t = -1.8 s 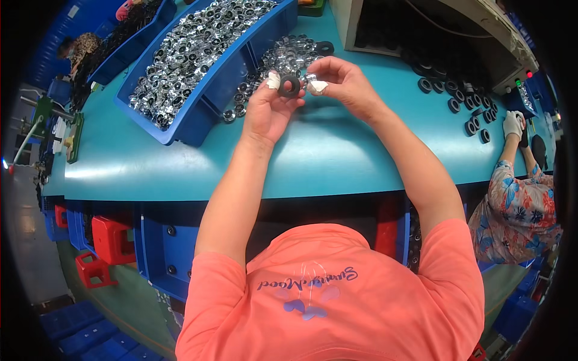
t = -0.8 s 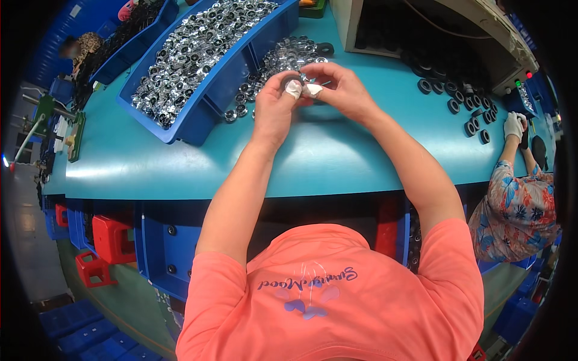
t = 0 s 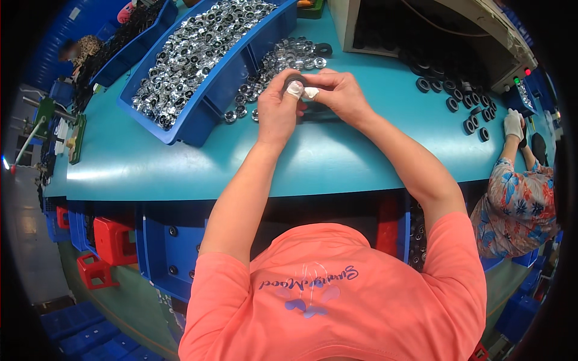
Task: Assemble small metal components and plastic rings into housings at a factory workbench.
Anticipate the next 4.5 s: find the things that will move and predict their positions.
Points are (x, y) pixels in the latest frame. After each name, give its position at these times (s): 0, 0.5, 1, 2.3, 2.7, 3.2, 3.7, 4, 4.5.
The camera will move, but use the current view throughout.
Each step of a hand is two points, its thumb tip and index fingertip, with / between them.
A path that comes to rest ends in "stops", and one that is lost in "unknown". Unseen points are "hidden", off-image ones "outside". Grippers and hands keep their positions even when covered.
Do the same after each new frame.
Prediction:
black rubber tire ring: (294, 84) (295, 81) (295, 79) (296, 80) (293, 81) (300, 82) (308, 86) (313, 90) (301, 84)
left hand: (299, 82)/(301, 74) (297, 81)/(301, 70) (297, 77)/(302, 71) (298, 80)/(303, 72) (295, 80)/(299, 71) (297, 87)/(300, 71) (306, 98)/(306, 76) (308, 100)/(310, 77) (307, 93)/(302, 72)
right hand: (304, 94)/(301, 78) (312, 89)/(301, 74) (308, 89)/(304, 75) (304, 91)/(303, 77) (307, 90)/(300, 77) (308, 87)/(304, 74) (308, 87)/(307, 80) (308, 87)/(308, 81) (313, 80)/(305, 76)

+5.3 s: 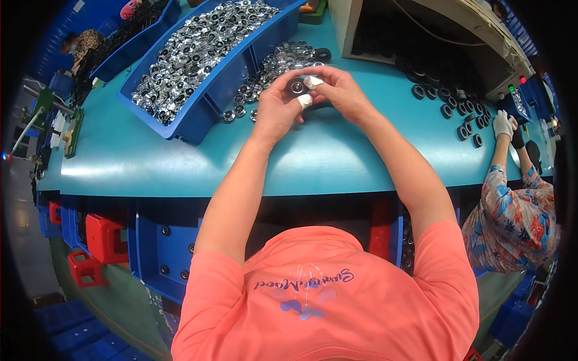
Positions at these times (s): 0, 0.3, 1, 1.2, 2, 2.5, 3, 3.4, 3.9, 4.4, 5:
black rubber tire ring: (322, 55) (322, 55) (322, 55) (321, 52) (271, 87) (275, 88) (280, 90) (276, 86) (272, 85) (272, 84) (277, 87)
chrome wheel hub: (318, 67) (318, 67) (318, 67) (318, 67) (318, 67) (318, 72) (325, 74) (318, 73) (297, 81) (295, 85) (292, 90)
left hand: (312, 98)/(305, 74) (309, 100)/(301, 83) (163, 224)/(151, 210) (261, 150)/(260, 135) (264, 82)/(282, 74) (264, 84)/(285, 75) (265, 84)/(282, 73) (259, 82)/(276, 80) (254, 81)/(272, 81) (254, 79)/(275, 82) (263, 82)/(280, 84)
right hand: (307, 82)/(302, 76) (316, 75)/(309, 67) (344, 73)/(320, 56) (342, 71)/(326, 55) (293, 101)/(284, 91) (319, 83)/(316, 70) (322, 79)/(320, 70) (313, 81)/(314, 70) (304, 86)/(298, 75) (303, 90)/(296, 76) (294, 101)/(294, 82)

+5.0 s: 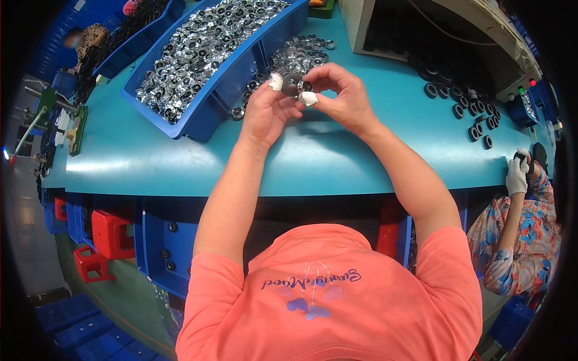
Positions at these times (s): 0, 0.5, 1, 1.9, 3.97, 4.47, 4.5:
chrome wheel hub: (305, 88) (316, 77) (313, 79) (314, 80) (307, 90) stops
left hand: (274, 78)/(292, 80) (268, 76)/(292, 79) (274, 80)/(290, 79) (273, 80)/(285, 67) (288, 81)/(302, 75) (303, 89)/(306, 77) (304, 90)/(307, 77)
right hand: (307, 99)/(307, 78) (320, 80)/(310, 68) (311, 89)/(308, 74) (318, 84)/(311, 70) (314, 95)/(308, 82) (311, 99)/(305, 84) (310, 99)/(304, 84)

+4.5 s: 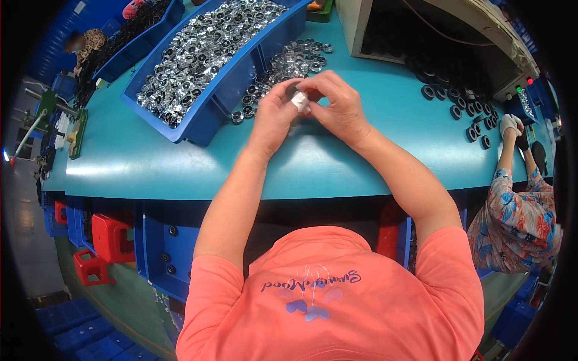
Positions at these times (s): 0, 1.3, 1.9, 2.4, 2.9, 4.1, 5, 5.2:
black rubber tire ring: (294, 91) (295, 89) (301, 88) (308, 93) stops
left hand: (302, 94)/(305, 81) (298, 91)/(300, 76) (300, 92)/(305, 80) (305, 104)/(304, 81) (303, 107)/(304, 82) (308, 109)/(307, 83) stops
right hand: (308, 103)/(302, 88) (305, 101)/(299, 84) (305, 91)/(301, 87) (306, 95)/(305, 90) (307, 93)/(306, 88) stops

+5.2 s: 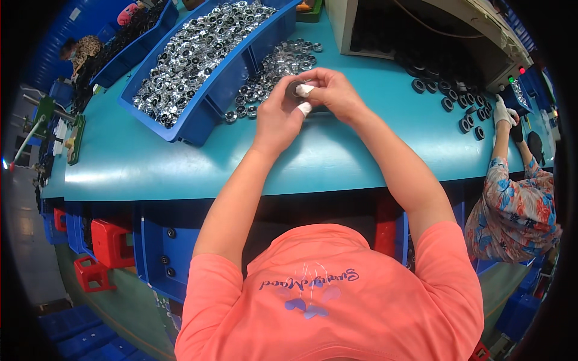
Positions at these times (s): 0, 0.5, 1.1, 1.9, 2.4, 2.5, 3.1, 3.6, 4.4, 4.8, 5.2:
left hand: (301, 103)/(297, 80) (293, 98)/(289, 86) (306, 102)/(300, 78) (270, 82)/(304, 89) (167, 203)/(169, 199) (162, 235)/(153, 228) (343, 125)/(347, 120) (336, 123)/(341, 119) stops
right hand: (300, 89)/(297, 83) (300, 88)/(295, 87) (306, 78)/(300, 80) (296, 106)/(287, 80) (362, 72)/(357, 63) (377, 54)/(372, 45) (371, 12)/(372, 8) outside outside outside (351, 4)/outside

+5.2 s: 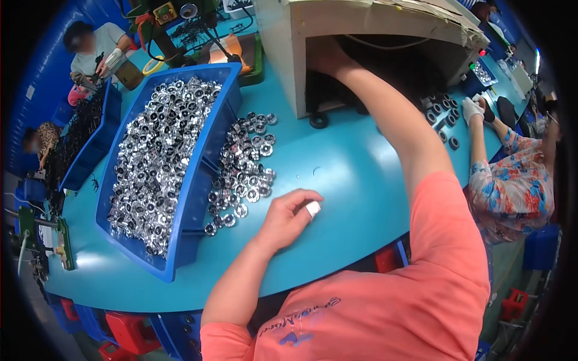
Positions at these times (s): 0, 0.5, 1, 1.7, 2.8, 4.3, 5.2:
black rubber tire ring: (319, 120) (319, 120) (251, 167) (251, 164) (244, 166) (247, 165) (256, 164)
chrome wheel hub: hidden hidden hidden (267, 142) (274, 164) (270, 167) (267, 182)
left hand: (315, 210)/(320, 202) (312, 202)/(316, 194) (227, 176)/(255, 170) (223, 178)/(259, 169) (222, 177)/(245, 172) (235, 183)/(245, 172) (252, 179)/(254, 165)
right hand: (292, 52)/(290, 42) (331, 121)/(332, 112) (264, 167)/(259, 156) (282, 149)/(267, 136) (279, 175)/(267, 156) (279, 177)/(268, 159) (273, 189)/(268, 174)

